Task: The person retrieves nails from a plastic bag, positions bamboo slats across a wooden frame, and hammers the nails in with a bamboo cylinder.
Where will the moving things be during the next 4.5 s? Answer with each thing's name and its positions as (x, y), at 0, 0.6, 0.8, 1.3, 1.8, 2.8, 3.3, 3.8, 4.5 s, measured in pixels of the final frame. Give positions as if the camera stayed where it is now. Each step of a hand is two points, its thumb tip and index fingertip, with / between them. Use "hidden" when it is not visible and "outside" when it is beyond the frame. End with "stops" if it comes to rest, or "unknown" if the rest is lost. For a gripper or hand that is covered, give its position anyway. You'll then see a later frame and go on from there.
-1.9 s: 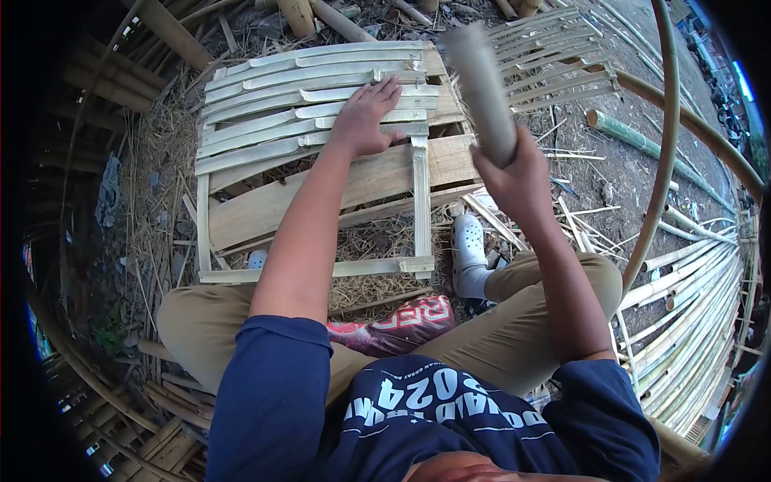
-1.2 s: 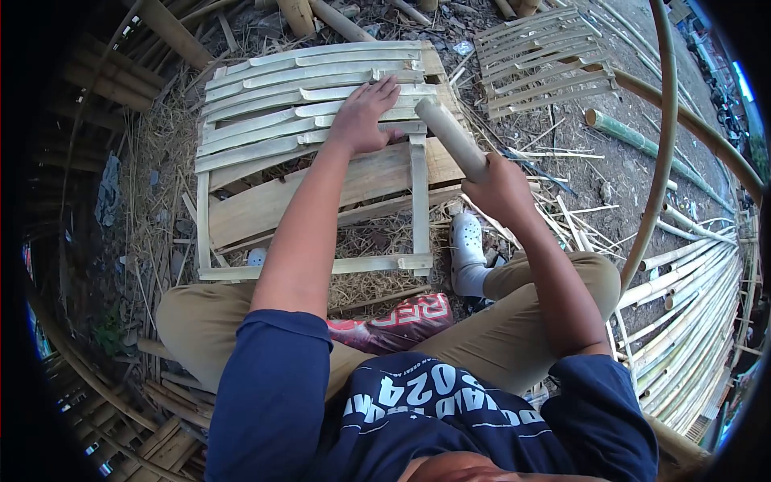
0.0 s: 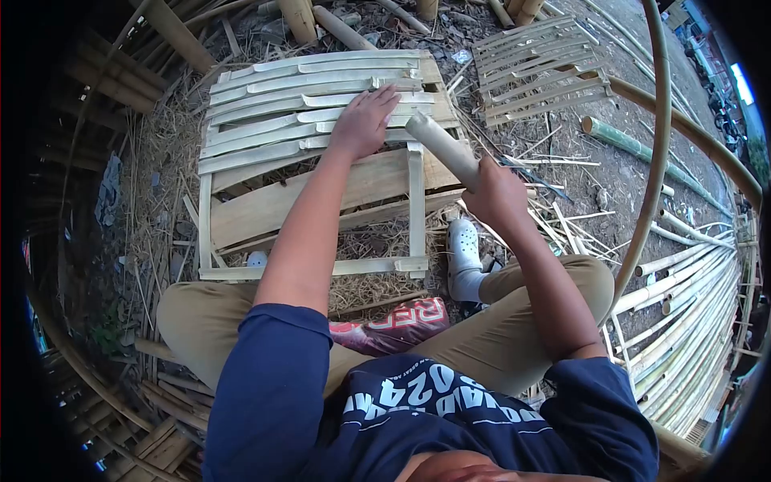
left hand: (386, 115)/(398, 95) (386, 104)/(393, 90) stops
right hand: (469, 191)/(484, 176) (467, 182)/(483, 167) (475, 178)/(491, 165) (469, 189)/(483, 174) (468, 197)/(478, 183) (471, 191)/(483, 178) (468, 194)/(480, 180) (478, 174)/(490, 162) (478, 189)/(485, 168)

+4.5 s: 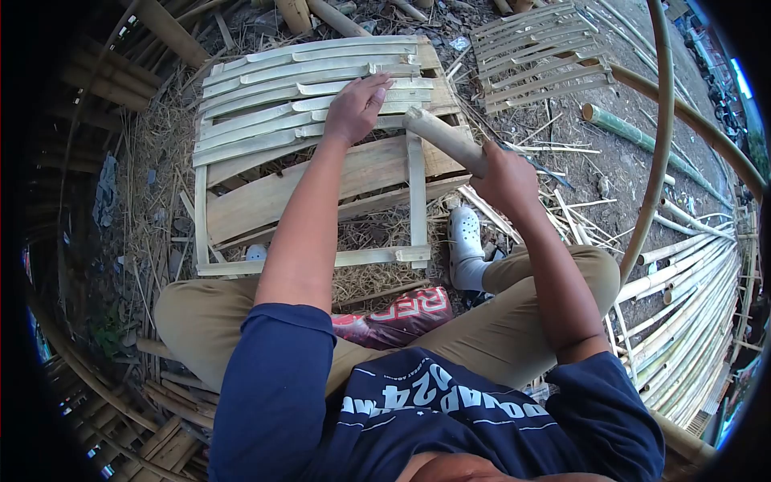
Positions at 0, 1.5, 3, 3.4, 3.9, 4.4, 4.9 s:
thick bamboo cylinder: (448, 142) (518, 115) (461, 103) (446, 91) stops
left hand: (382, 89)/(391, 82) (385, 99)/(393, 84) (459, 126)/(435, 102) (448, 117)/(424, 100) stops
right hand: (481, 176)/(487, 154) (503, 136)/(506, 133) (569, 253)/(582, 247) (562, 267)/(576, 268) (528, 231)/(545, 224) stops

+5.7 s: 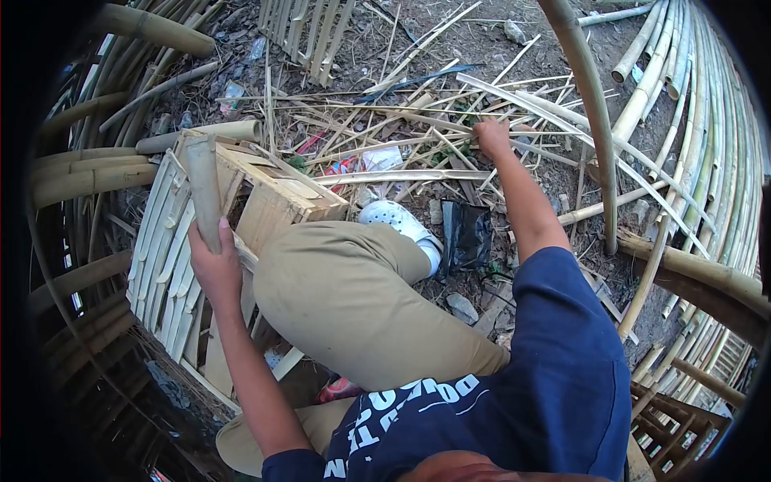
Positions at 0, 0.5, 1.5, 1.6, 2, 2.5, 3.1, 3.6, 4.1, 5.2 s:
thick bamboo cylinder: (205, 198) (206, 198) (209, 197) (210, 196) (210, 196) (210, 197) (210, 197) (210, 196) (219, 195) (308, 194)
short bamboo offcut: (419, 102) (419, 102) (419, 104) (417, 100) (415, 60) (401, 111) (338, 88) stops
left hand: (222, 218)/(204, 217) (223, 217)/(205, 217) (223, 217)/(208, 218) (222, 215)/(208, 216) (223, 218)/(208, 218) (222, 218)/(208, 217) (223, 217)/(207, 216) (221, 218)/(207, 218) (235, 229)/(213, 217) (274, 237)/(280, 196)
right hand: (480, 136)/(475, 132) (409, 181)/(413, 167) (422, 103)/(433, 96) (416, 99)/(427, 93) (418, 54)/(423, 49) (403, 98)/(407, 93) (375, 163)/(382, 142) (394, 178)/(393, 167) (394, 178)/(393, 170) (391, 154)/(388, 150)

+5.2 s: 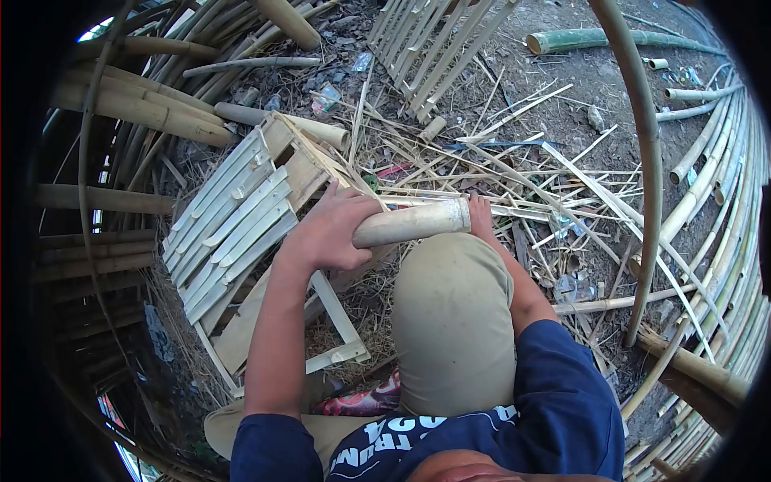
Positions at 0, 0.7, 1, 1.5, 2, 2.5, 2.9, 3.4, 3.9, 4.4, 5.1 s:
thick bamboo cylinder: (405, 224) (310, 254) (224, 344) (210, 374) (240, 338) (224, 291) (236, 260) (215, 397) (592, 454) (557, 297) (526, 355)
black plastic bag: (507, 303) (507, 303) (507, 303) (507, 303) (507, 303) (507, 303) (507, 303) (507, 303) (507, 303) (507, 305) (579, 330)
left hand: (360, 252)/(377, 216) (272, 292)/(271, 251) (209, 370)/(196, 339) (214, 396)/(200, 376) (218, 382)/(198, 350) (241, 375)/(236, 348) (217, 378)/(196, 358) (220, 385)/(194, 373) (557, 443)/(577, 461) (544, 332)/(537, 299) (528, 379)/(537, 352)
right hand: (466, 207)/(464, 202) (470, 206)/(467, 173) (337, 203)/(326, 157) (238, 391)/(211, 350) (251, 362)/(256, 337) (233, 337)/(258, 337) (248, 298)/(268, 283) (223, 433)/(243, 404) (629, 299)/(621, 287) (524, 317)/(529, 308) (623, 316)/(612, 313)

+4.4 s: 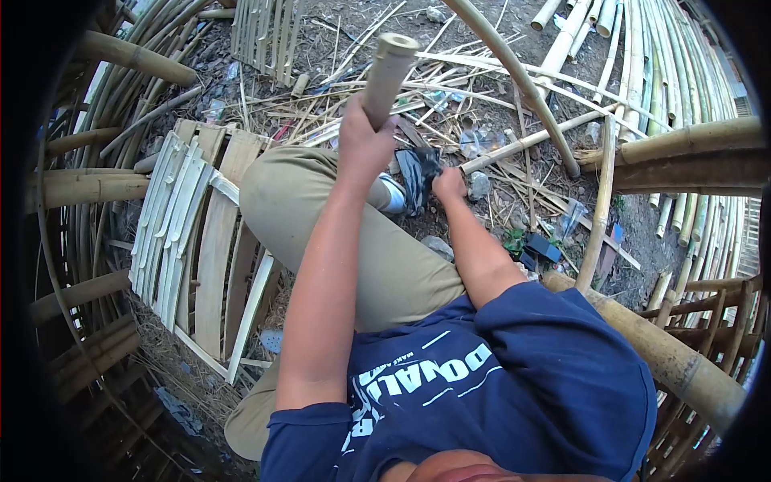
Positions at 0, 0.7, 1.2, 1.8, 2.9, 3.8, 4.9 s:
thick bamboo cylinder: (383, 87) (388, 138) (363, 126) (364, 127) (361, 134) (386, 145) (369, 116)
black plastic bag: (418, 176) (457, 122) (405, 127) (414, 114) (423, 143) (426, 172) (432, 189)
left hand: (396, 118)/(372, 99) (403, 154)/(405, 139) (380, 133)/(381, 114) (381, 139)/(381, 118) (382, 140)/(375, 135) (407, 153)/(394, 144) (395, 120)/(377, 114)
right hand: (438, 176)/(441, 169) (472, 82)/(466, 90) (450, 105)/(462, 102) (392, 145)/(394, 134) (408, 155)/(412, 145) (427, 175)/(429, 169) (450, 179)/(450, 188)

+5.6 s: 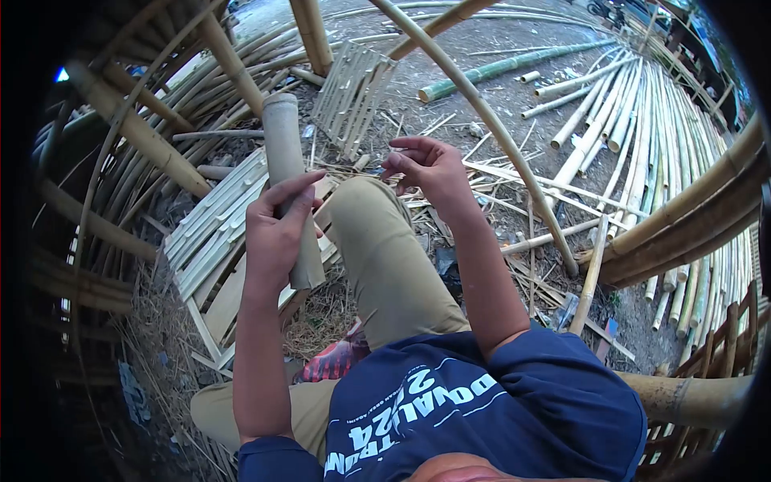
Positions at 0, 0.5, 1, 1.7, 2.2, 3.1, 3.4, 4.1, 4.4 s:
thick bamboo cylinder: (290, 188) (193, 249) (160, 294) (237, 181) (273, 205) (260, 195) (269, 175) (288, 162) (289, 154)
bamboo frame with slats: (235, 247) (235, 247) (235, 247) (235, 247) (241, 254) (243, 243) (249, 232) (260, 228) (262, 228)
small metal nail: (388, 152) (226, 249) (172, 282) (169, 291) (195, 309) hidden hidden (220, 305) (224, 305)
left hand: (315, 188)/(319, 168) (229, 260)/(222, 246) (172, 286)/(175, 284) (169, 292)/(169, 288) (194, 310)/(197, 308) (190, 314)/(195, 313) (197, 306)/(203, 305) (216, 307)/(222, 304) (220, 306)/(226, 305)
right hand: (393, 156)/(390, 146) (227, 251)/(229, 245) (166, 274)/(179, 238) (246, 218)/(256, 211) (288, 230)/(298, 222) (287, 207)/(289, 195) (295, 183)/(292, 174) (311, 169)/(309, 157) (311, 166)/(314, 154)

